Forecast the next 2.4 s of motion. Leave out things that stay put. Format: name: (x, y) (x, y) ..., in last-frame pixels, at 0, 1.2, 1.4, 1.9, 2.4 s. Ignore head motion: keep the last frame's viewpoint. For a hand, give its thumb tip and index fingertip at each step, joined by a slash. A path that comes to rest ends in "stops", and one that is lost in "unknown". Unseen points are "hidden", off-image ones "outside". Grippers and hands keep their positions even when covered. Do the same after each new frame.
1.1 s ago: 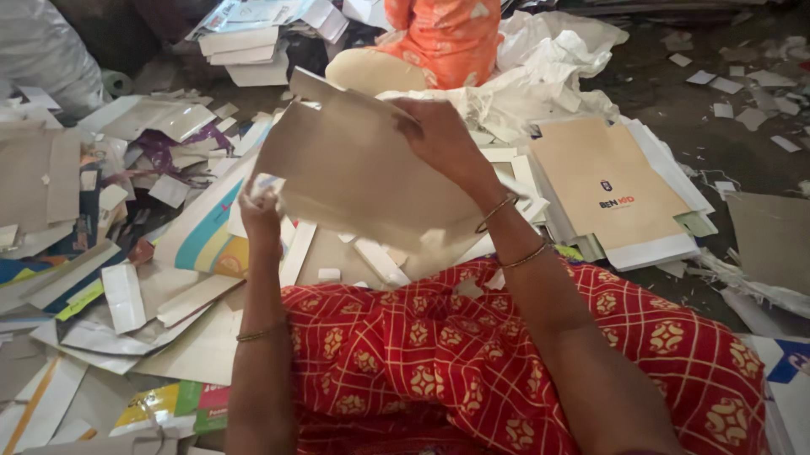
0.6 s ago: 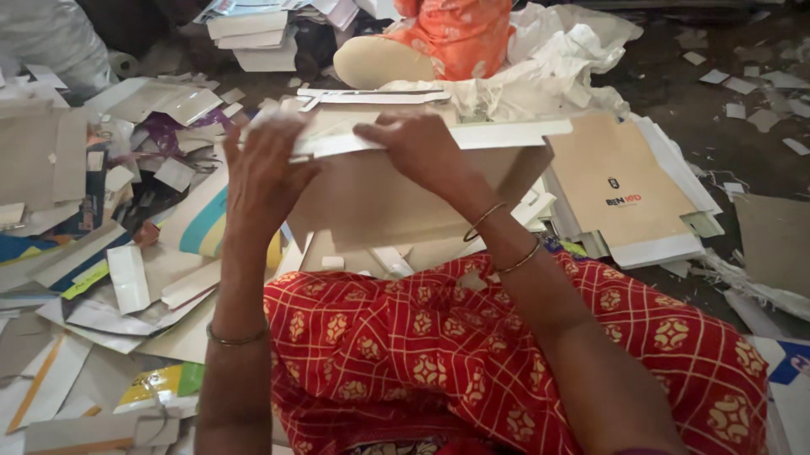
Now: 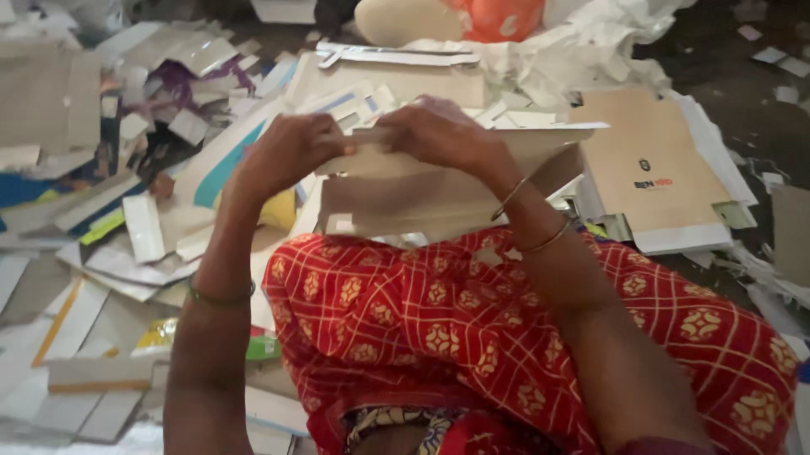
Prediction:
brown cardboard sheet with white flaps: (430, 187) (417, 185) (414, 188) (339, 168) (380, 129)
left hand: (347, 147)/(335, 144) (354, 122)/(346, 123) (350, 130)/(338, 116) (337, 109)/(335, 69) (381, 67)/(386, 63)
right hand: (387, 146)/(386, 145) (368, 133)/(367, 126) (369, 127)/(367, 118) (374, 81)/(378, 72) (395, 71)/(387, 37)

